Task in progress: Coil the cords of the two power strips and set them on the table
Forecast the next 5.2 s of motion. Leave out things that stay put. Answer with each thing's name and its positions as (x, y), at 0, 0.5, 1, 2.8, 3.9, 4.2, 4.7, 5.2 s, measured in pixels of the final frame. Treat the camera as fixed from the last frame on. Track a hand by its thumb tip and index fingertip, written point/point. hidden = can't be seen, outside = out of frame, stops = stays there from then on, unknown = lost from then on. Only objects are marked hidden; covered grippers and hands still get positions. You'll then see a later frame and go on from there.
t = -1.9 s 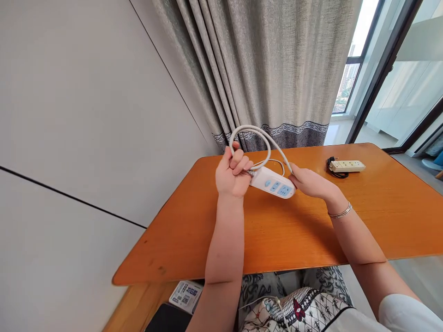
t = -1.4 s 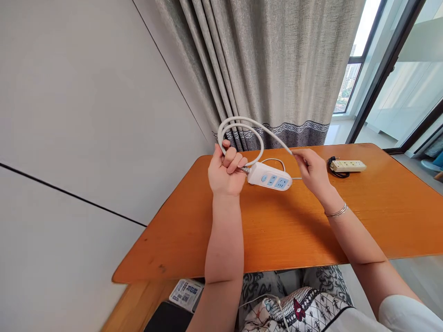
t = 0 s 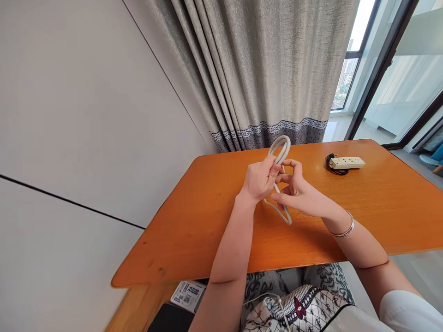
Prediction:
white power strip with blue sockets and white cord: (280, 173) (261, 191) (283, 214) (280, 192) (277, 175) (274, 181) (257, 182) (273, 211)
left hand: (282, 164)/(279, 170) (272, 155)/(269, 166) (266, 148)/(271, 172) (218, 144)/(231, 154) (280, 163)/(275, 168) (287, 163)/(283, 165) (253, 148)/(253, 157) (279, 159)/(285, 178)
right hand: (270, 195)/(276, 171) (292, 169)/(285, 169) (302, 150)/(288, 155) (272, 184)/(260, 167) (273, 193)/(272, 162) (271, 206)/(276, 158) (276, 203)/(268, 168) (303, 151)/(294, 146)

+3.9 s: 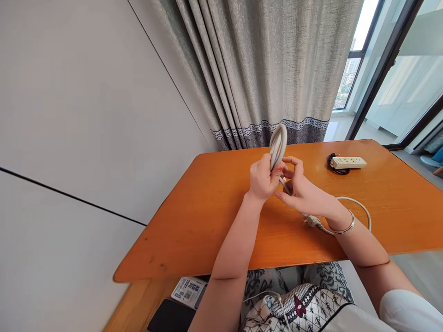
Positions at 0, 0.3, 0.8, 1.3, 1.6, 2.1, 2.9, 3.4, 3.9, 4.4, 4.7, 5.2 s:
white power strip with blue sockets and white cord: (279, 173) (277, 179) (259, 180) (275, 209) (279, 211) (270, 186) (257, 174) (258, 173) (278, 203) (280, 215) (283, 197) (279, 186)
left hand: (283, 162)/(278, 167) (289, 162)/(285, 164) (255, 147)/(255, 155) (282, 158)/(287, 176) (273, 146)/(278, 163) (215, 139)/(231, 145) (177, 137)/(203, 146) (238, 140)/(240, 149) (286, 160)/(288, 171) (270, 151)/(280, 173) (232, 136)/(253, 153) (214, 137)/(240, 149)
right hand: (276, 192)/(275, 161) (273, 204)/(278, 156) (278, 201)/(270, 166) (306, 150)/(297, 145) (302, 145)/(291, 146) (278, 177)/(269, 162) (284, 170)/(278, 162) (280, 184)/(273, 178) (286, 178)/(286, 176) (309, 148)/(299, 157) (290, 159)/(281, 152) (274, 186)/(269, 155)

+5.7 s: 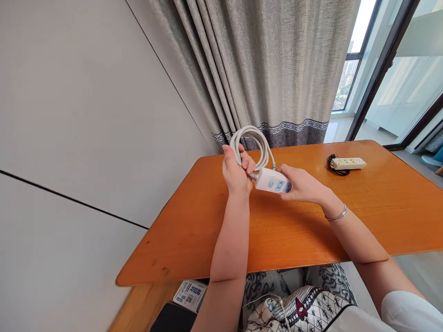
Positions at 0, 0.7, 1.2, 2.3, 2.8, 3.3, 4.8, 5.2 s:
white power strip with blue sockets and white cord: (273, 182) (280, 183) (283, 167) (291, 156) (332, 167) hidden (372, 183) (372, 183)
left hand: (218, 137)/(241, 150) (234, 135)/(251, 153) (235, 139)/(250, 152) (247, 151)/(263, 158) (289, 161)/(293, 169) (302, 183)/(302, 184) (273, 186)/(275, 186) (276, 189)/(279, 188)
right hand: (280, 194)/(278, 181) (288, 197)/(284, 180) (289, 175)/(296, 145) (289, 154)/(290, 152) (331, 165)/(327, 163) unknown

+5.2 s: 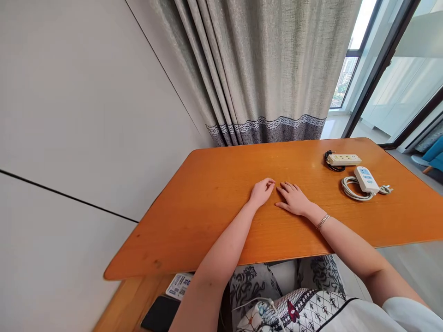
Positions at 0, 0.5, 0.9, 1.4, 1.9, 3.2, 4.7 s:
white power strip with blue sockets and white cord: (366, 180) (366, 180) (366, 180) (366, 179) hidden (409, 173) (392, 175)
left hand: (272, 184)/(275, 183) (274, 187)/(277, 187) (274, 187)/(276, 187) (275, 188)/(277, 188) (280, 191)/(283, 189) (199, 175)/(205, 173) (240, 176)/(240, 180)
right hand: (276, 204)/(277, 189) (275, 202)/(277, 188) (277, 205)/(277, 189) (347, 171)/(355, 163) unknown

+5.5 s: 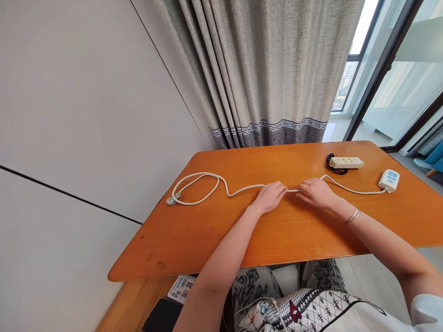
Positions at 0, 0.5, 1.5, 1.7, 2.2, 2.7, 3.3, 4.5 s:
cream power strip with black cord: (346, 162) (346, 162) (313, 152) (303, 142) (358, 145) (389, 163) (371, 169) (375, 165)
left hand: (284, 192)/(287, 193) (265, 185)/(264, 189) (278, 184)/(280, 181) (282, 188)/(287, 176) (214, 162)/(198, 154) (212, 163)/(211, 157) (246, 174)/(241, 166) (260, 176)/(258, 169)
right hand: (297, 193)/(299, 192) (335, 188)/(339, 192) (313, 159)/(314, 145) (295, 155)/(300, 130) (352, 149)/(359, 134) (378, 165)/(375, 158) (365, 168)/(360, 168) (309, 181)/(302, 163)

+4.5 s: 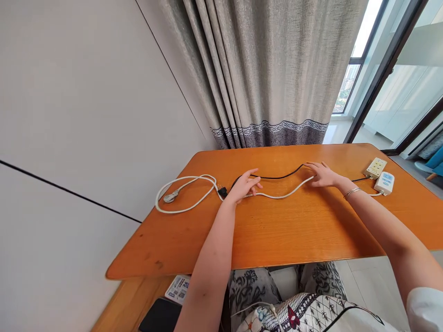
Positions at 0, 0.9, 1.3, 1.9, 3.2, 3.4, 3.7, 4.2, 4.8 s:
white power strip with blue sockets and white cord: (384, 184) (349, 197) (314, 209) (295, 206) (259, 218) (257, 219) (247, 216) (242, 210) (259, 201)
cream power strip with black cord: (376, 168) (342, 181) (324, 188) (308, 191) (283, 194) (283, 195) (279, 194) (277, 195) (277, 203)
left hand: (261, 177)/(258, 170) (252, 172)/(255, 170) (285, 199)/(285, 175) (256, 165)/(253, 182) (271, 192)/(263, 199) (271, 192)/(264, 199) (259, 183)/(258, 188) (244, 162)/(249, 176) (247, 162)/(251, 173)
right hand: (310, 183)/(303, 165) (289, 114)/(296, 130) (232, 87)/(253, 103) (275, 107)/(280, 103) (325, 109)/(330, 105) (326, 117)/(330, 111) (325, 145)/(332, 136) (319, 175)/(317, 177) (303, 201)/(311, 202)

